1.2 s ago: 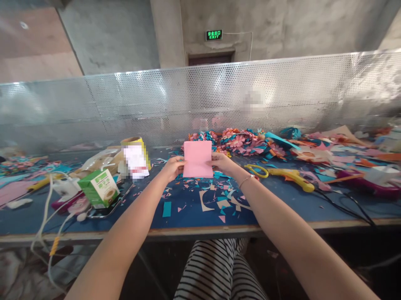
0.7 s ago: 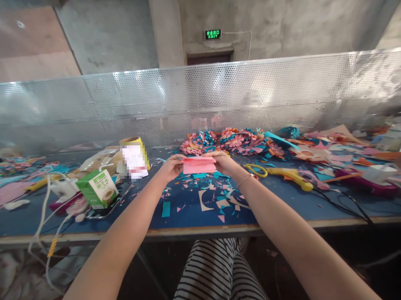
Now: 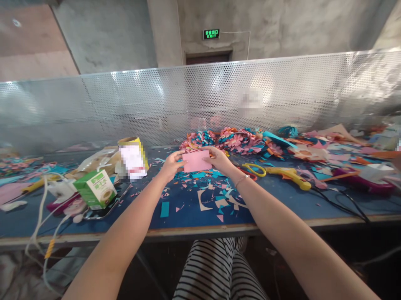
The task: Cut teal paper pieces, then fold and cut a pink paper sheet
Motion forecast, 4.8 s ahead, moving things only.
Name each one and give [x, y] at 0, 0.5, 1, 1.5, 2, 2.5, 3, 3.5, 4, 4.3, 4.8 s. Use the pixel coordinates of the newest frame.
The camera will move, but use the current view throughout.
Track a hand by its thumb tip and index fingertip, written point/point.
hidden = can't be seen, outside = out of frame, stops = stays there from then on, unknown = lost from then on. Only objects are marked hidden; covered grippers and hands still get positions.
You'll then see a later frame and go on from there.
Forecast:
left hand: [189, 161]/[186, 152] [190, 160]/[189, 157] [190, 158]/[189, 157] [184, 156]/[185, 154] [183, 157]/[184, 155] [179, 159]/[183, 155] [184, 160]/[182, 150] [188, 161]/[188, 155] [191, 165]/[192, 163] [191, 163]/[192, 165] [193, 162]/[189, 169]
right hand: [204, 160]/[201, 149] [200, 171]/[201, 144] [199, 168]/[199, 144] [202, 161]/[199, 154] [203, 159]/[201, 154] [204, 157]/[202, 158] [200, 169]/[196, 154] [202, 164]/[198, 151] [200, 161]/[195, 153] [199, 162]/[194, 159] [200, 157]/[203, 162]

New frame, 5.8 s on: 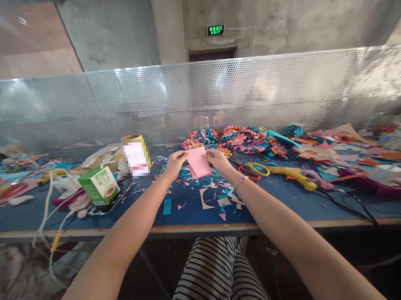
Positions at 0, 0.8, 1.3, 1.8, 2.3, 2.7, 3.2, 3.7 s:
pink paper sheet: [199, 163] [199, 167] [199, 166] [199, 167] [196, 161] [197, 157] [197, 154] [195, 153]
left hand: [191, 153]/[192, 155] [194, 156]/[194, 159] [191, 153]/[192, 158] [192, 153]/[193, 157] [186, 150]/[189, 152] [194, 156]/[195, 157] [197, 161]/[195, 158] [193, 160]/[190, 159]
right hand: [201, 155]/[204, 156] [202, 154]/[205, 157] [203, 152]/[205, 155] [204, 151]/[207, 154] [200, 158]/[207, 159] [201, 155]/[207, 156] [199, 160]/[207, 160] [198, 166]/[206, 165]

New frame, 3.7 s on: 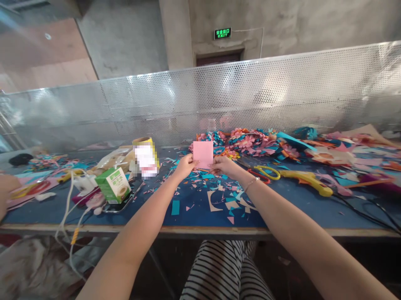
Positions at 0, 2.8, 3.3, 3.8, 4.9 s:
pink paper sheet: [203, 155] [210, 154] [210, 154] [211, 154] [211, 160]
right hand: [205, 167]/[213, 167] [208, 160]/[211, 162] [208, 160]/[210, 162] [210, 160]/[211, 160] [213, 160]/[216, 160]

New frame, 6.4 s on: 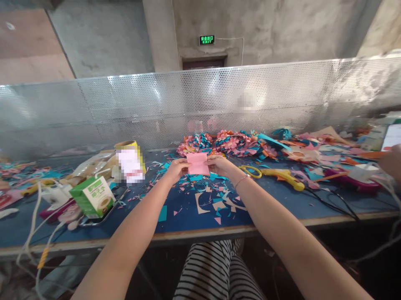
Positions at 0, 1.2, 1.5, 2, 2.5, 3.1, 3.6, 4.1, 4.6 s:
left hand: [192, 165]/[191, 163] [190, 159]/[190, 152] [196, 164]/[192, 160] [195, 170]/[194, 161] [194, 161]/[193, 158] [196, 159]/[196, 161] [199, 160]/[200, 165] [195, 159]/[196, 162] [189, 159]/[190, 156]
right hand: [204, 164]/[204, 160] [201, 161]/[203, 157] [198, 162]/[199, 157] [200, 164]/[199, 164] [199, 158]/[200, 161] [200, 158]/[207, 163] [203, 155]/[203, 161] [196, 165]/[196, 152] [201, 160]/[202, 158]

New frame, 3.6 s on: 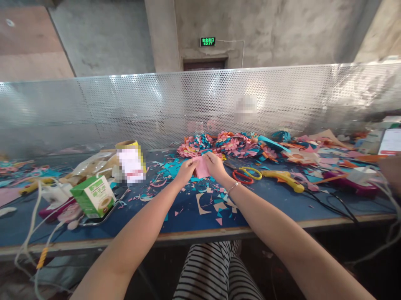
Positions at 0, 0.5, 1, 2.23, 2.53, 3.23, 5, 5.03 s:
pink paper sheet: [201, 166] [196, 162] [196, 159] [196, 162] [195, 162] [192, 161] [186, 154] [186, 154]
left hand: [200, 161]/[201, 165] [196, 159]/[197, 162] [190, 159]/[191, 156] [188, 158]/[193, 158] [183, 154]/[185, 152] [184, 161]/[183, 155] [179, 160]/[177, 155] [178, 160]/[177, 155]
right hand: [204, 155]/[205, 161] [198, 166]/[198, 153] [203, 160]/[203, 158] [215, 146]/[211, 156] [206, 157]/[208, 159] [202, 165]/[200, 162] [236, 171]/[238, 165] [236, 172]/[238, 165]

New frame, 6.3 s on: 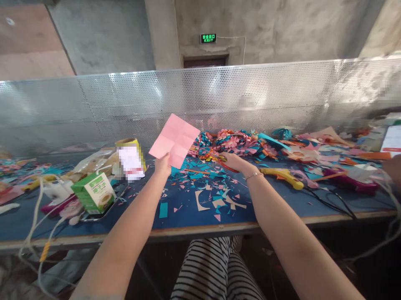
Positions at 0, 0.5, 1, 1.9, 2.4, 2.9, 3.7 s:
pink paper sheet: [175, 140] [176, 139] [184, 139] [185, 140] [185, 141] [188, 143] [192, 146]
scissors with red and yellow handles: [221, 160] [214, 162] [210, 160] stops
left hand: [171, 151]/[167, 147] [172, 150]/[168, 147] [178, 151]/[175, 147] [178, 152]/[175, 147] [180, 153]/[176, 148] [181, 154]/[179, 150] [186, 156]/[182, 152]
right hand: [216, 162]/[218, 158] [210, 166]/[210, 164] [207, 163]/[208, 164] [206, 162]/[210, 164] [206, 162]/[210, 165] stops

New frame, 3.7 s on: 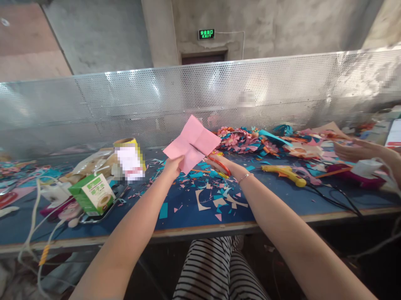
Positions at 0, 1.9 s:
right hand: [203, 160]/[208, 165] [201, 163]/[204, 156]

